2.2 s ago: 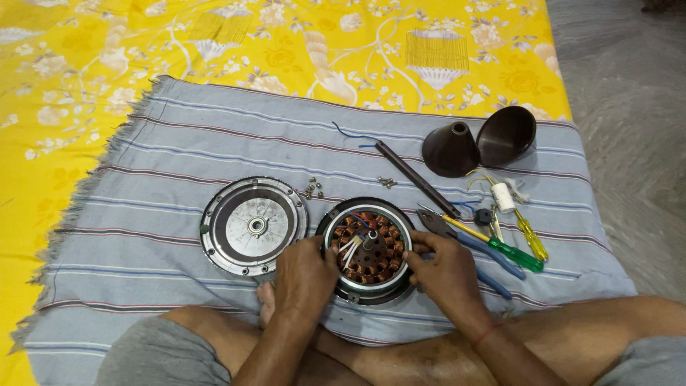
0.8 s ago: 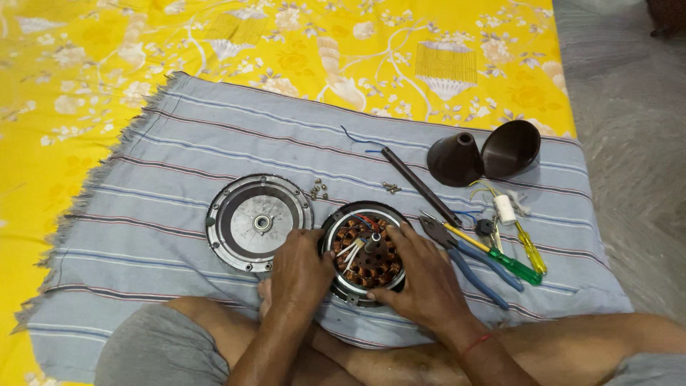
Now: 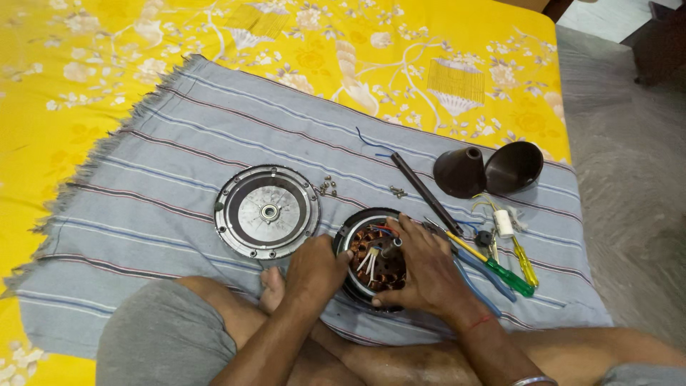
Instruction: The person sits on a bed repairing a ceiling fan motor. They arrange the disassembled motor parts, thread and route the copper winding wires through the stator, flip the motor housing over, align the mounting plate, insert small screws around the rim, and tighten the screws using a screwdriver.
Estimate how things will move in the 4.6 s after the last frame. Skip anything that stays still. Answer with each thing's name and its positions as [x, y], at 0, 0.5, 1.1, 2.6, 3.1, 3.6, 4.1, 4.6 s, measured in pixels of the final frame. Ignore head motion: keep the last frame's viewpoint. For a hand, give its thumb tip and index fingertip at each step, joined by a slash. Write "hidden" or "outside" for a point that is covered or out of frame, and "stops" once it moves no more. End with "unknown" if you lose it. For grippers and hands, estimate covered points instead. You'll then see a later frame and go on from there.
left hand: [350, 254]/[331, 252] [346, 248]/[331, 256] [347, 248]/[340, 242] [332, 256]/[327, 255] stops
right hand: [375, 306]/[392, 218] [366, 303]/[393, 214] [360, 299]/[390, 210] [357, 297]/[394, 216] [362, 298]/[393, 212] [359, 299]/[396, 213] [358, 297]/[395, 215] [356, 292]/[398, 215]

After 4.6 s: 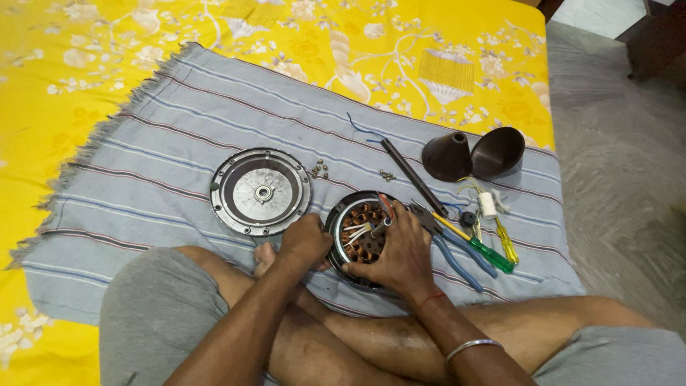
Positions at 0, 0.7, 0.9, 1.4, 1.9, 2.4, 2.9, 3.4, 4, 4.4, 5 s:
fan motor housing with copper-wound stator: [368, 237] [368, 237] [369, 239] [367, 240] [371, 241] [372, 239] [372, 240] [379, 243] [388, 250] [392, 258] [393, 262]
left hand: [325, 235]/[319, 231] [324, 237]/[320, 236] [323, 237]/[322, 236] [323, 235]/[319, 234] [339, 225]/[329, 225] [340, 227]/[330, 228] [341, 227]/[329, 227] [346, 218]/[332, 213] [352, 228]/[351, 226] [350, 225]/[357, 227] [363, 229]/[371, 244]
right hand: [346, 272]/[387, 198] [345, 276]/[382, 194] [345, 274]/[385, 197] [342, 269]/[386, 197] [375, 230]/[375, 220] [372, 228]/[375, 219] [373, 225]/[376, 218] [384, 220]/[387, 216] [429, 188]/[421, 228] [414, 193]/[419, 237] [424, 193]/[421, 235]

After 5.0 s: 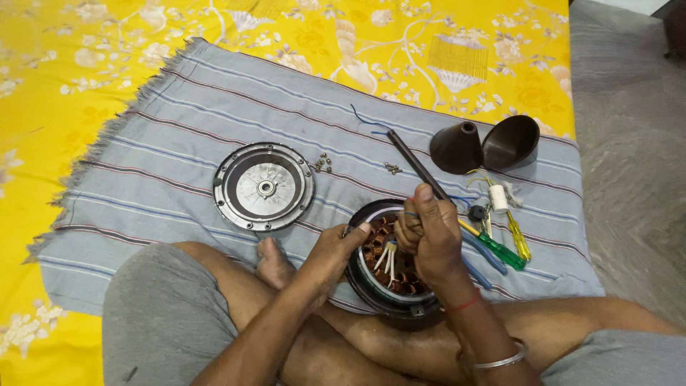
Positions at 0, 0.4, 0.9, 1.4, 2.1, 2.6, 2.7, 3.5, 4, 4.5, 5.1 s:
fan motor housing with copper-wound stator: [399, 258] [412, 252] [413, 248] [407, 251] [387, 238] [385, 238] [385, 238] [380, 247] [363, 250] [364, 243] [365, 244]
left hand: [368, 224]/[377, 239] [378, 244]/[382, 251] [382, 250]/[383, 261] [385, 264]/[384, 276] [361, 242]/[353, 241] [381, 243]/[378, 218] [390, 236]/[388, 216] [404, 211]/[395, 232] [363, 184]/[361, 223] [358, 177]/[361, 220] [366, 179]/[368, 221]
right hand: [430, 187]/[427, 231] [463, 177]/[450, 223] [467, 179]/[449, 224] [457, 184]/[440, 227] [400, 185]/[397, 221] [432, 227]/[435, 218] [425, 228]/[429, 220] [423, 243]/[422, 225] [406, 224]/[393, 219] [424, 259]/[415, 264] [417, 254]/[430, 237]

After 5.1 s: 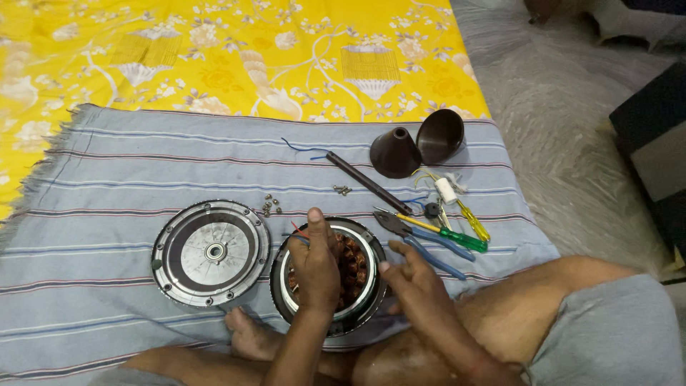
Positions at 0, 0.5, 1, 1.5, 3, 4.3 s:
fan motor housing with copper-wound stator: [329, 276] [329, 270] [322, 269] [324, 269] [340, 252] [333, 242]
left hand: [311, 212]/[325, 252] [359, 223]/[349, 249] [282, 258]/[271, 245] [286, 256]/[280, 241] [300, 245]/[284, 241] [220, 249]/[211, 249]
right hand: [382, 267]/[389, 245] [358, 297]/[346, 236] [325, 320]/[327, 224] [324, 316]/[325, 224] [375, 233]/[378, 216] [371, 239]/[378, 222]

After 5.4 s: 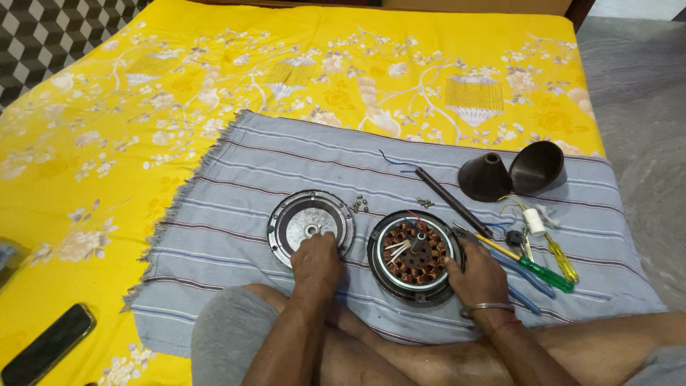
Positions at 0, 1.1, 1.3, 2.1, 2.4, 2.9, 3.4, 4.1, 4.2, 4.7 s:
round motor cover with silver inside and orange tabs: [311, 231] [308, 219] [351, 241] [527, 214] [507, 183] [459, 211] [456, 217] [442, 224] stops
left hand: [332, 256]/[331, 248] [285, 211]/[291, 204] [309, 246]/[320, 229] [460, 258]/[458, 258] [423, 243]/[412, 234] [433, 240]/[433, 236] [438, 238]/[438, 233] [436, 236]/[434, 237] [436, 237]/[434, 239] [430, 234]/[432, 237]
right hand: [446, 258]/[461, 240] [450, 253]/[466, 228] [420, 308]/[448, 238] [535, 248]/[534, 242] [529, 200]/[520, 194] [486, 225]/[479, 220] [482, 237]/[474, 231] [464, 244]/[457, 219] [464, 244]/[457, 216] [459, 250]/[447, 215]

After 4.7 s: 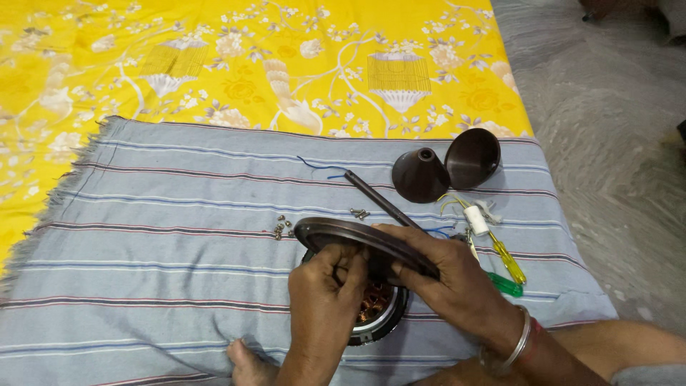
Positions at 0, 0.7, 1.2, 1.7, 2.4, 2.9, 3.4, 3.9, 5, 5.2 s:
round motor cover with silver inside and orange tabs: [367, 250] [346, 275] [337, 276] [340, 268] [344, 268] [346, 266] [348, 268] [347, 266] stops
left hand: [360, 255]/[363, 256] [348, 274]/[344, 270] [297, 262]/[319, 251] [298, 261]/[321, 250] [300, 266]/[319, 253] [303, 263]/[322, 252] [304, 264]/[324, 252] [307, 264]/[323, 252] [297, 258]/[298, 255] [295, 261]/[297, 271]
right hand: [395, 268]/[377, 227] [380, 298]/[356, 251] [391, 303]/[344, 270] [374, 338]/[347, 280] [372, 273]/[379, 230] [374, 271]/[380, 230] [375, 268]/[383, 229] [374, 268]/[382, 230] [379, 261]/[384, 228] [382, 251]/[389, 222]

